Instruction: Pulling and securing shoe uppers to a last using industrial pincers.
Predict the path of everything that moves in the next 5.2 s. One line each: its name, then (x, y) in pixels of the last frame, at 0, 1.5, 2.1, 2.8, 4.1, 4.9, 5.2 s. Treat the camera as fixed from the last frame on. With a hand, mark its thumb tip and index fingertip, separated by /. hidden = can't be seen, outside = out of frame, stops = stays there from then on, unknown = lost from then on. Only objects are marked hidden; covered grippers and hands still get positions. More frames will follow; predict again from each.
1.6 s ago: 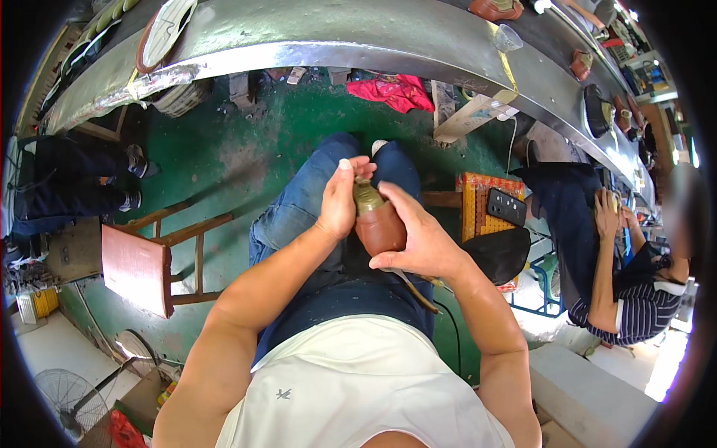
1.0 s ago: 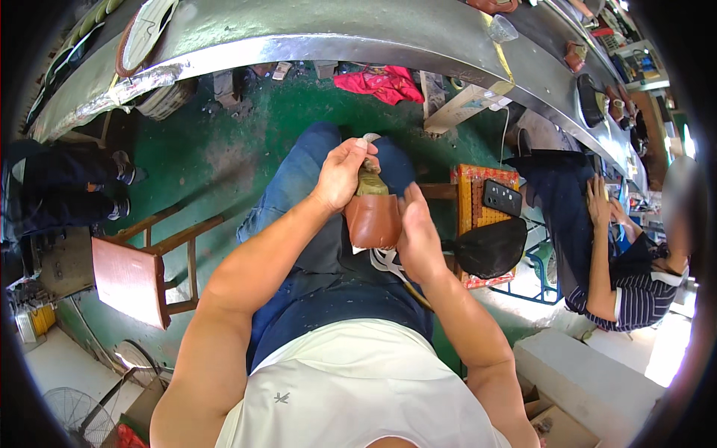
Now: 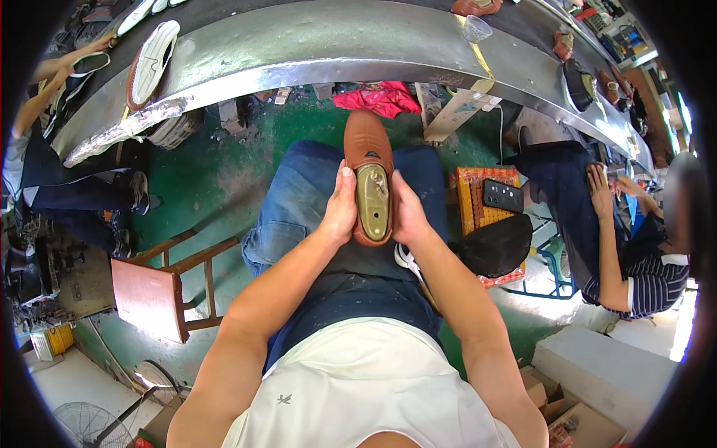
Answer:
brown leather shoe on a last: (369, 177) (367, 208) (438, 11) outside stops
brown leather shoe on a last: (151, 65) (151, 65) (151, 65) (151, 65) (141, 72) (374, 241) (374, 233)
black leather shoe on a last: hidden hidden outside outside (229, 17) stops
metal lasting pincers: (413, 271) (413, 271) (413, 271) (413, 271) (416, 216) (487, 212) (490, 199)
left hand: (346, 167)/(355, 159) (334, 163)/(367, 168) (374, 4)/outside outside (143, 81)/(129, 90) (372, 260)/(363, 214) (419, 206)/(409, 178)
right hand: (393, 172)/(368, 171) (372, 272)/(389, 231) (479, 7)/(450, 12) (495, 36)/(504, 25) (413, 260)/(423, 240) (454, 236)/(446, 223) (449, 242)/(444, 222)

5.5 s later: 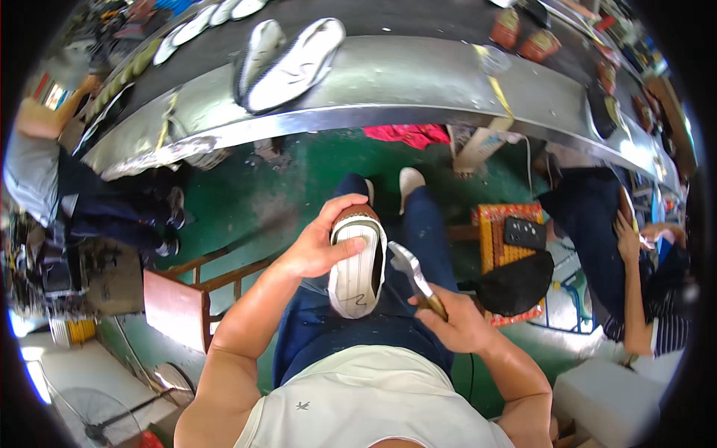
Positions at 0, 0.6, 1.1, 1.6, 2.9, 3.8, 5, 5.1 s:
brown leather shoe on a last: (357, 260) (325, 268) (330, 264) (332, 259) (389, 259) (406, 267) stops
metal lasting pincers: (418, 281) (383, 237) (384, 250) (373, 225) hidden (424, 285) (449, 268) (445, 251)
left hand: (365, 244)/(364, 199) (313, 232)/(314, 207) (313, 226)/(317, 205) (316, 230)/(313, 201) (364, 249)/(369, 245) (386, 293)/(388, 250) (395, 271)/(406, 246) (398, 272)/(409, 247)
right hand: (423, 314)/(417, 293) (364, 276)/(364, 270) (369, 279)/(372, 260) (342, 250)/(353, 248) (393, 264)/(414, 246) (432, 304)/(433, 282) (443, 284)/(446, 278) (436, 270)/(440, 264)

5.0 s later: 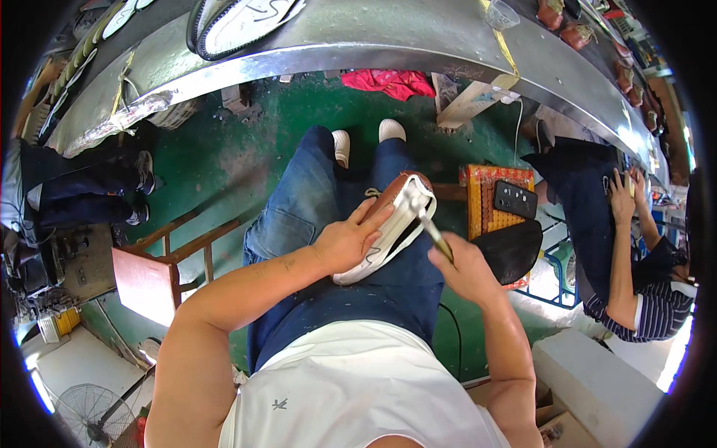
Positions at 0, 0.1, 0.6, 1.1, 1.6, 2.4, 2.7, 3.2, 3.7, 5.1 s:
brown leather shoe on a last: (389, 227) (391, 228) (391, 225) (389, 223) (373, 229) (371, 227) (374, 230) (372, 232) (371, 231) (378, 231)
metal lasting pincers: (431, 230) (429, 211) (403, 243) (449, 242) (408, 244) (390, 236) (412, 243) (429, 228) (391, 258) (434, 251)
left hand: (377, 236)/(390, 208) (380, 237)/(393, 210) (362, 268)/(354, 216) (406, 220)/(399, 140) (364, 214)/(358, 210) (376, 203)/(375, 191) (388, 211)/(382, 196) (392, 216)/(382, 203) (389, 213)/(379, 202) (367, 275)/(352, 216)
right hand: (431, 253)/(433, 247) (424, 237)/(428, 230) (409, 257)/(412, 252) (444, 262)/(436, 261) (417, 274)/(418, 265) (388, 262)/(389, 262) (423, 264)/(410, 272) (431, 254)/(433, 260) (399, 279)/(408, 263) (414, 272)/(416, 278)

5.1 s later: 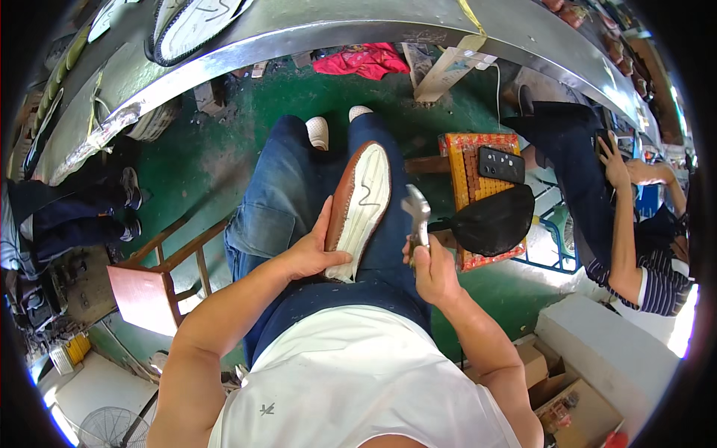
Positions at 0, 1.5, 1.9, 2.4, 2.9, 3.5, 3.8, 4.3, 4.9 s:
brown leather shoe on a last: (358, 211) outside stops
black leather shoe on a last: (202, 27) outside outside (371, 206) (352, 231) (350, 223) (349, 226) (329, 220) (281, 225)
metal lasting pincers: (418, 224) (415, 177) (404, 207) (404, 136) (383, 140) (358, 133) (354, 130) (329, 123) (334, 230)
left hand: (351, 257)/(331, 198) outside (228, 13)/outside (345, 266)/(327, 212) (312, 220)/(317, 209) (298, 222)/(298, 215) (280, 228)/(273, 228) (255, 167)/(274, 169) (264, 201)/(253, 156)
right hand: (399, 248)/(403, 255) (424, 181)/(408, 199) (410, 211)/(398, 225) (401, 150)/(397, 166) (382, 201)/(380, 158) (366, 196)/(361, 161) (359, 195)/(353, 163) (326, 181)/(336, 150) (336, 262)/(333, 249)

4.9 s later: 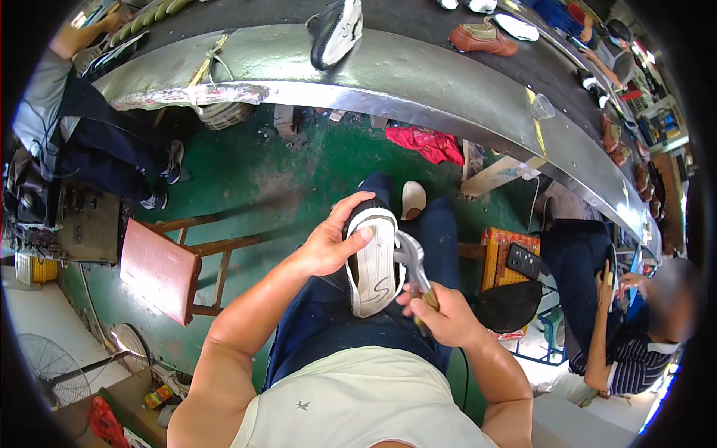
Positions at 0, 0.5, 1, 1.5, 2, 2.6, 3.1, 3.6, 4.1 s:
black leather shoe on a last: (372, 258) (376, 257) (381, 252) (374, 244) (405, 265) (411, 271) stops
metal lasting pincers: (417, 274) (406, 241) (406, 239) (415, 224) (442, 276) (421, 288) (434, 268) (435, 255) (455, 266)
left hand: (370, 233)/(369, 194) (369, 220)/(376, 198) (374, 214)/(376, 195) (362, 227)/(355, 202) (387, 278)/(392, 231) (391, 269)/(389, 252) (404, 270)/(407, 248) (413, 280)/(425, 255) (395, 287)/(392, 260)
right hand: (414, 299)/(408, 290) (406, 263)/(409, 264) (410, 260)/(420, 260) (399, 256)/(417, 246) (433, 294)/(433, 288) (434, 310)/(439, 297) (441, 289)/(449, 281) (443, 267)/(448, 267) (455, 267)/(447, 282)

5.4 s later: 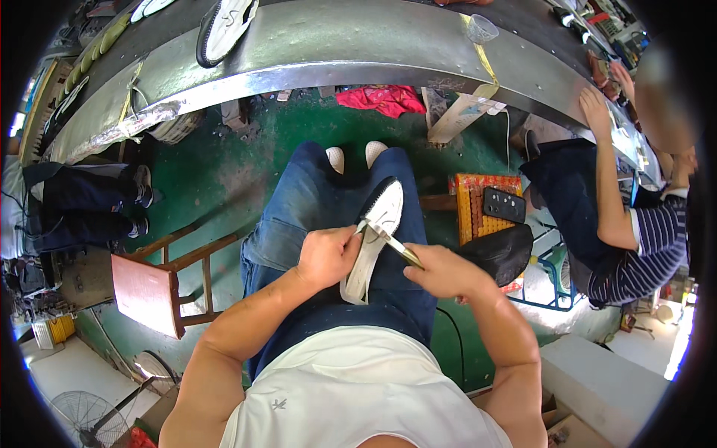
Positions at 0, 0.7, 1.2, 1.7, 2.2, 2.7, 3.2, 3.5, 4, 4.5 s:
metal lasting pincers: (395, 245) (391, 234) (411, 233) (399, 232) (381, 268) (370, 269) (386, 282) (399, 268) (389, 247) (428, 236)
left hand: (357, 234)/(358, 230) (364, 225)/(355, 203) (362, 230)/(375, 207) (368, 233)/(359, 208) (372, 231)/(368, 218) (369, 229)/(367, 215) (367, 250)/(360, 219) (363, 265)/(350, 225) (360, 268)/(345, 223) (364, 196)/(366, 203)
right hand: (407, 270)/(412, 261) (395, 257)/(401, 250) (409, 250)/(399, 260) (400, 254)/(406, 257) (409, 288)/(406, 257) (386, 288)/(390, 274) (395, 297)/(402, 298) (408, 287)/(408, 293) (399, 270)/(399, 274) (432, 246)/(420, 255)

